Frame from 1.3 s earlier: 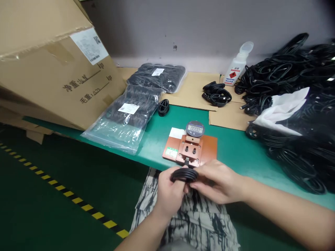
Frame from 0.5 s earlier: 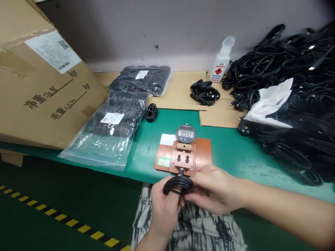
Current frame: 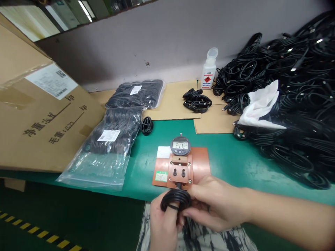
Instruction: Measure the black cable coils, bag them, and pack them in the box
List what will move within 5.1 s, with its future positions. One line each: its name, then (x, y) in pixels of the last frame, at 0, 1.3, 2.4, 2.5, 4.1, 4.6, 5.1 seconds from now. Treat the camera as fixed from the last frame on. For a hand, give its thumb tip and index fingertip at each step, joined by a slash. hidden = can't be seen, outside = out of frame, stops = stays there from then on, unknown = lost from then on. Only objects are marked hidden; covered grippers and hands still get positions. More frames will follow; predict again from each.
coiled black cable: (175, 199) (174, 199) (177, 208) (180, 211) (137, 131) (145, 120) (143, 122)
left hand: (177, 192)/(179, 213) (178, 192)/(177, 213) (179, 204)/(182, 221) (183, 215)/(185, 210) (142, 128)/(143, 124) (154, 121)/(142, 108) (178, 100)/(180, 93)
right hand: (188, 216)/(186, 212) (189, 214)/(188, 212) (191, 225)/(204, 217) (193, 222)/(204, 218) (192, 228)/(210, 223) (193, 223)/(212, 219) (192, 219)/(209, 215)

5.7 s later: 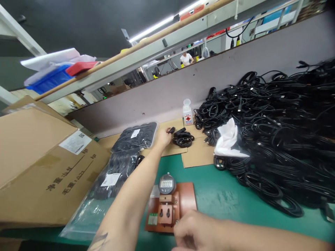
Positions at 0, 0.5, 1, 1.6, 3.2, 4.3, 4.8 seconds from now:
coiled black cable: (171, 131) (138, 211) outside outside outside outside outside
left hand: (173, 129)/(171, 127) (133, 218)/(134, 204) outside outside outside outside outside/(168, 246)
right hand: outside outside outside outside outside outside/(167, 250) outside

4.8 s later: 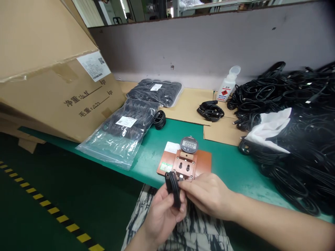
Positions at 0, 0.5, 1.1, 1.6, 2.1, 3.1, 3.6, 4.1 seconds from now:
left hand: (176, 192)/(180, 188) (178, 191)/(180, 189) (176, 187)/(179, 182) (180, 187)/(182, 189) (183, 188)/(182, 187) (182, 187)/(181, 184) (181, 188)/(180, 184) (179, 188)/(180, 183)
right hand: (186, 193)/(178, 191) (187, 192)/(178, 185) (186, 189)/(178, 179) (188, 189)/(178, 176) (189, 188)/(182, 181) stops

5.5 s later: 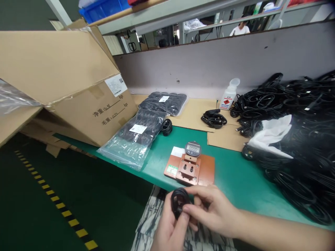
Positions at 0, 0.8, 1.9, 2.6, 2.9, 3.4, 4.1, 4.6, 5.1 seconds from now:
coiled black cable: (181, 203) (183, 203) (188, 214) (186, 190) (185, 188) (185, 186) stops
left hand: (187, 204)/(185, 192) (179, 202)/(180, 194) (189, 207)/(191, 222) (184, 184)/(186, 197) (183, 182)/(185, 193) (182, 180)/(184, 193) (184, 179)/(184, 193) stops
right hand: (185, 207)/(178, 196) (183, 207)/(186, 206) (189, 202)/(192, 208) (194, 191)/(189, 191) (194, 187)/(189, 188) (193, 185)/(190, 187) stops

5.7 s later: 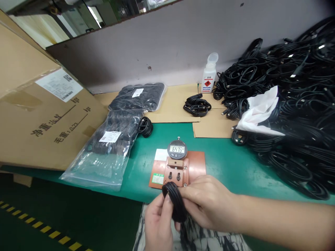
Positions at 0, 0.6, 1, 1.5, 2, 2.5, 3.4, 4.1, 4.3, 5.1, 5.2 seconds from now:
coiled black cable: (175, 200) (175, 200) (175, 201) (175, 201) (175, 200) (172, 216) (177, 236) (175, 241) outside outside outside
left hand: (172, 193)/(176, 210) (172, 193)/(176, 212) (173, 193)/(175, 211) (172, 194)/(175, 211) (173, 194)/(175, 210) (172, 207)/(174, 204) (171, 223)/(170, 205) (176, 231)/(175, 202) (173, 227)/(178, 208) (172, 228)/(185, 222) (167, 225)/(183, 218)
right hand: (184, 199)/(182, 209) (184, 198)/(180, 207) (184, 199)/(181, 207) (184, 199)/(178, 205) (184, 198)/(179, 205) (188, 226)/(179, 222) (185, 229)/(195, 237) (185, 235)/(195, 243) (187, 235)/(193, 250) (184, 250)/(198, 232) outside/(185, 231)

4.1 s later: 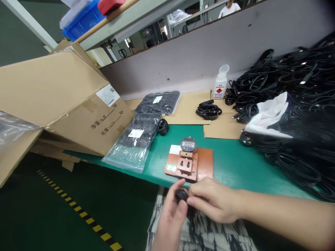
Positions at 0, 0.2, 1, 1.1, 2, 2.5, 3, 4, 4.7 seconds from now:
coiled black cable: (183, 199) (182, 208) (183, 214) (183, 214) (182, 213) (180, 216) (178, 209) (159, 126) (158, 122)
left hand: (184, 197)/(184, 183) (182, 193)/(187, 187) (181, 194)/(191, 196) (178, 192)/(190, 194) (179, 191)/(191, 203) (207, 234)/(184, 187) (179, 219)/(179, 196) (160, 129)/(159, 128) (159, 152)/(160, 147)
right hand: (191, 201)/(198, 209) (192, 201)/(196, 213) (190, 210)/(201, 202) (190, 212)/(191, 199) (191, 210)/(194, 212) (194, 207)/(183, 201) (189, 203)/(182, 197) (190, 203)/(179, 202) (189, 191)/(183, 190)

